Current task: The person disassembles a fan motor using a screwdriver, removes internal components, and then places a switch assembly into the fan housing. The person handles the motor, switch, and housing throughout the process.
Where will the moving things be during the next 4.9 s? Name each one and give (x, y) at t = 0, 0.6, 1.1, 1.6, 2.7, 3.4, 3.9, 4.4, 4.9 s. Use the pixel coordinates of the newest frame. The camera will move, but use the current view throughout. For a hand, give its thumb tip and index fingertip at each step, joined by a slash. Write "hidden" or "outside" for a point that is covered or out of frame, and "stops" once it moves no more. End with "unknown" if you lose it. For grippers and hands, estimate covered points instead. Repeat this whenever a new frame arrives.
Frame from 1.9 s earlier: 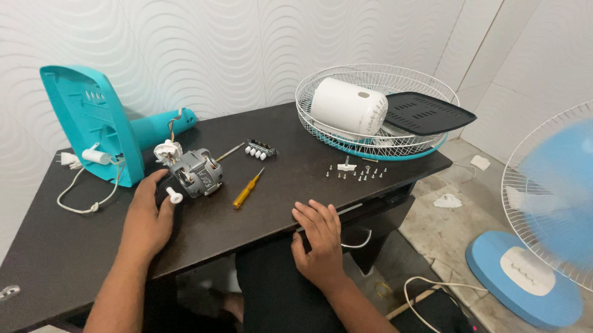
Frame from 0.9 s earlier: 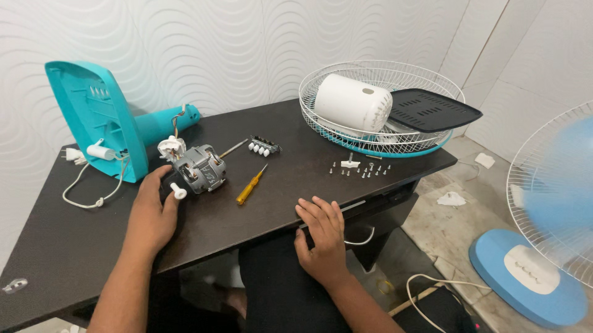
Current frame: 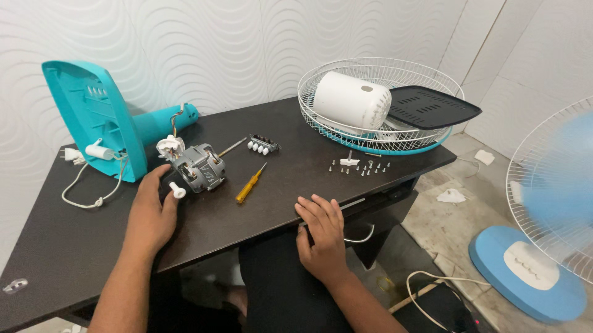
small silver screw: hidden hidden hidden hidden hidden (358, 150) (387, 148) (242, 177) (182, 168)
right hand: (303, 228)/(298, 206) (303, 226)/(298, 206) (302, 231)/(298, 208) (314, 212)/(314, 202) (358, 165)/(361, 162) (362, 149)/(359, 144) (391, 146)/(386, 155) (246, 179)/(244, 174) (187, 173)/(187, 163)

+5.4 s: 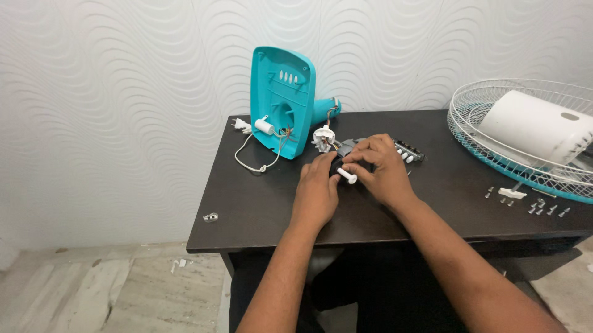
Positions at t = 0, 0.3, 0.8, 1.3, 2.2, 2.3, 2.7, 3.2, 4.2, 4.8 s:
gray fan motor: (350, 154) (351, 153) (351, 153) (358, 162) (357, 160) (358, 159) (356, 160) (356, 159) (361, 165) (368, 172)
yellow-handled screwdriver: (391, 191) (391, 191) (391, 191) (391, 191) (377, 181) (378, 179) (374, 181) (374, 179) (381, 183) (387, 192)
teal fan base housing: (284, 104) (284, 104) (284, 104) (284, 104) (284, 104) (284, 104) (284, 104) (284, 104) (288, 120) (288, 105)
left hand: (337, 180)/(332, 151) (337, 180)/(333, 151) (337, 180)/(333, 153) (339, 181)/(335, 156) (338, 180)/(333, 155) (338, 181)/(334, 155) (337, 182)/(333, 156) (336, 181)/(333, 153) (348, 186)/(340, 159) (355, 195)/(347, 161)
right hand: (347, 167)/(347, 159) (345, 168)/(350, 158) (343, 168)/(350, 159) (407, 166)/(396, 155) (376, 186)/(383, 173) (379, 186)/(386, 171) (374, 188)/(379, 176) (379, 176)/(384, 175) (384, 185)/(390, 174) (388, 194)/(393, 183)

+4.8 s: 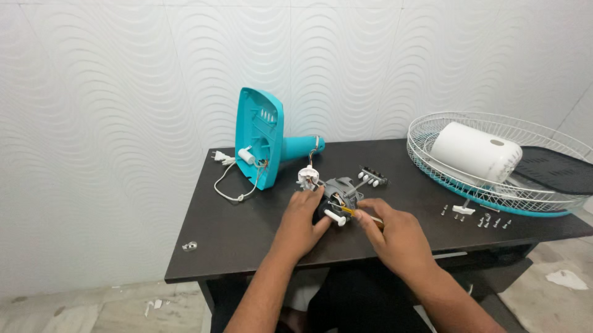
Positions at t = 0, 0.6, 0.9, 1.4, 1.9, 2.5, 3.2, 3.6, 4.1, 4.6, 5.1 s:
left hand: (329, 219)/(320, 188) (333, 219)/(319, 187) (330, 221)/(320, 188) (330, 220)/(319, 185) (337, 229)/(320, 187) (330, 230)/(321, 188) stops
right hand: (356, 215)/(360, 205) (354, 224)/(358, 210) (355, 206)/(360, 214) (355, 212)/(361, 212) (357, 209)/(360, 211) (353, 206)/(351, 221) (355, 206)/(351, 218) (364, 222)/(353, 207) (361, 215)/(361, 217) (355, 209)/(354, 222) (362, 225)/(357, 208)

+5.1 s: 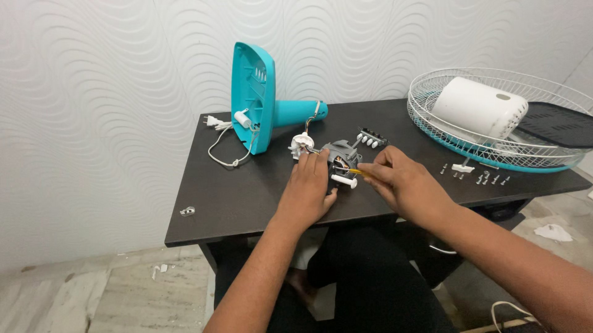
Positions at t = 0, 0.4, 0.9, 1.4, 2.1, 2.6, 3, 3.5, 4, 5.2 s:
yellow-handled screwdriver: (359, 172) (367, 171) (360, 173) (361, 172) (363, 171) (364, 175) (438, 196) (464, 221) (500, 229) (484, 160)
left hand: (335, 192)/(326, 150) (334, 193)/(324, 150) (336, 195)/(325, 150) (334, 195)/(323, 151) (333, 195)/(322, 151) (336, 196)/(324, 151) (338, 193)/(321, 150) (323, 183)/(329, 154) (332, 183)/(324, 161) (322, 172)/(311, 146)
right hand: (367, 184)/(361, 167) (365, 179)/(372, 167) (364, 169)/(371, 166) (367, 172)/(362, 162) (367, 173)/(370, 168) (374, 163)/(378, 189) (445, 196)/(446, 198) (470, 228)/(473, 226) (481, 222)/(483, 218) (482, 174)/(489, 171)

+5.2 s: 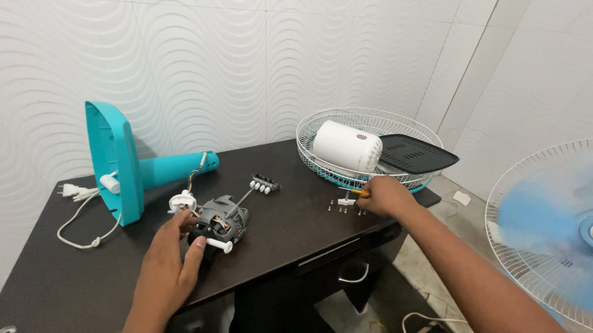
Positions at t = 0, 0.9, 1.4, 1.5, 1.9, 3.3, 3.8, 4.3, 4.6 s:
yellow-handled screwdriver: (361, 192) (359, 194) (360, 195) (360, 195) (360, 197) (223, 283) (221, 267) (227, 261) (230, 263)
small silver screw: hidden hidden hidden hidden hidden (210, 293) (206, 278) (213, 273) (213, 274)
left hand: (200, 239)/(186, 211) (200, 239)/(187, 212) (197, 236)/(188, 214) (197, 236)/(188, 214) (198, 237)/(188, 214) (192, 249)/(193, 223) (200, 248)/(196, 223) (208, 244)/(195, 229) (208, 243)/(194, 229)
right hand: (362, 205)/(367, 201) (362, 208)/(366, 202) (361, 208)/(367, 202) (361, 208)/(365, 201) (363, 210)/(365, 202) (211, 299)/(217, 286) (210, 283)/(210, 274) (214, 278)/(217, 271) (214, 277)/(218, 270)

